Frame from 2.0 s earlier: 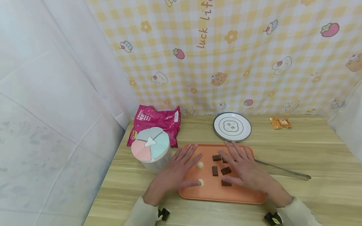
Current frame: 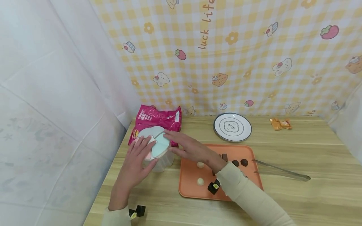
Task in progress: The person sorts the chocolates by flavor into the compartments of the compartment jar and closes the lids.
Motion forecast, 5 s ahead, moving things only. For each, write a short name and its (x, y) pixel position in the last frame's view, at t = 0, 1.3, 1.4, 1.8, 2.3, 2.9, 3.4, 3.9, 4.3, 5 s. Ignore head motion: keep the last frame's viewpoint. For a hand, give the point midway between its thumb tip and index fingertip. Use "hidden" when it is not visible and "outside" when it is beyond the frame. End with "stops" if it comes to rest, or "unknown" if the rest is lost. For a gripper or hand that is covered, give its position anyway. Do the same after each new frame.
left hand: (154, 153) (156, 149) (156, 149) (155, 148) (153, 146) (151, 143) stops
right hand: (164, 144) (163, 146) (163, 146) (162, 144) (164, 137) (184, 140) (212, 149) (253, 164) (279, 168) (281, 175)

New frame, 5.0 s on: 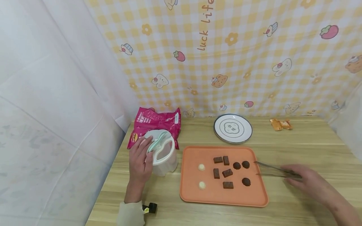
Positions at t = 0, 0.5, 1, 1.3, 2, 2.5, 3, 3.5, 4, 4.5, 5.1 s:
metal tongs: (281, 173) (281, 173) (278, 170) (265, 170) (232, 180) (224, 184) (223, 184) (223, 184) (220, 169) (204, 151) (192, 151)
round white chocolate: (202, 185) (202, 185) (202, 185) (202, 185) (202, 185) (202, 185) (202, 184) (201, 184) (195, 167) (179, 146) (168, 147)
right hand: (283, 177) (283, 176) (280, 176) (269, 175) (237, 184) (227, 186) (226, 187) (226, 187) (224, 173) (207, 156) (194, 154)

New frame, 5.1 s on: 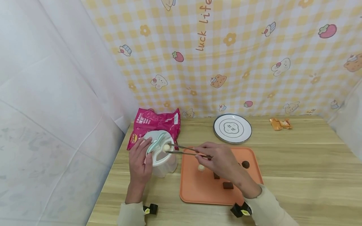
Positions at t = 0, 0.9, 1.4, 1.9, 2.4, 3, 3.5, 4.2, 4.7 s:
metal tongs: (191, 151) (190, 153) (207, 159) (216, 167) (219, 168) (218, 168) (211, 158) (192, 151) (190, 151)
round white chocolate: (167, 148) (171, 162) stops
round white chocolate: (201, 168) (201, 168) (201, 168) (201, 168) (201, 167) (201, 168) (189, 156) (168, 148) (167, 148)
right hand: (193, 154) (193, 156) (211, 162) (219, 169) (222, 171) (222, 171) (215, 162) (195, 154) (191, 154)

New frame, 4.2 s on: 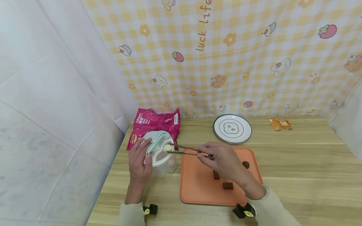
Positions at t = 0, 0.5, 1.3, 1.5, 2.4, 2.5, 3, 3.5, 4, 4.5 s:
metal tongs: (192, 151) (190, 152) (190, 151) (201, 148) (259, 157) (261, 157) (263, 158) (263, 158) (267, 158) (267, 158)
right hand: (195, 155) (191, 154) (194, 153) (206, 150) (263, 159) (265, 159) (266, 160) (266, 159) (242, 151) (183, 141)

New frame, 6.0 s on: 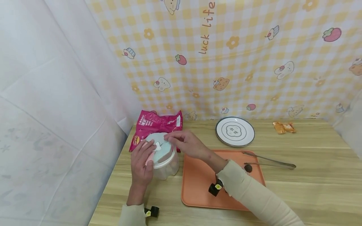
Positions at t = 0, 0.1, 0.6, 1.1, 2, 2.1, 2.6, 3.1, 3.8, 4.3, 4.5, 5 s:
left hand: (152, 153) (153, 153) (154, 153) (155, 154) (158, 158) (158, 158) (166, 160) (169, 160) (169, 158) (165, 158) stops
right hand: (164, 140) (164, 141) (164, 143) (164, 144) (167, 141) (168, 141) (172, 141) (172, 142) stops

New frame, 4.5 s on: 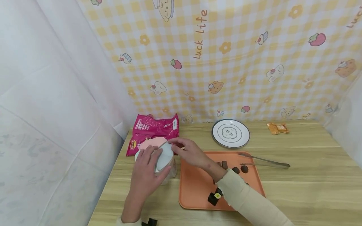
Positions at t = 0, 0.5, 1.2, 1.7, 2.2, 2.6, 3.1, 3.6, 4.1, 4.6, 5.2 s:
metal tongs: (264, 162) (264, 162) (264, 162) (264, 162) (264, 162) (264, 162) (264, 162) (262, 162) (261, 161) (259, 160) (246, 179)
left hand: (163, 159) (163, 158) (160, 156) (157, 153) (154, 153) stops
right hand: (167, 146) (166, 146) (164, 143) (172, 146) (199, 152) (235, 151) (266, 157) (266, 164) (266, 165) (267, 166) (255, 183)

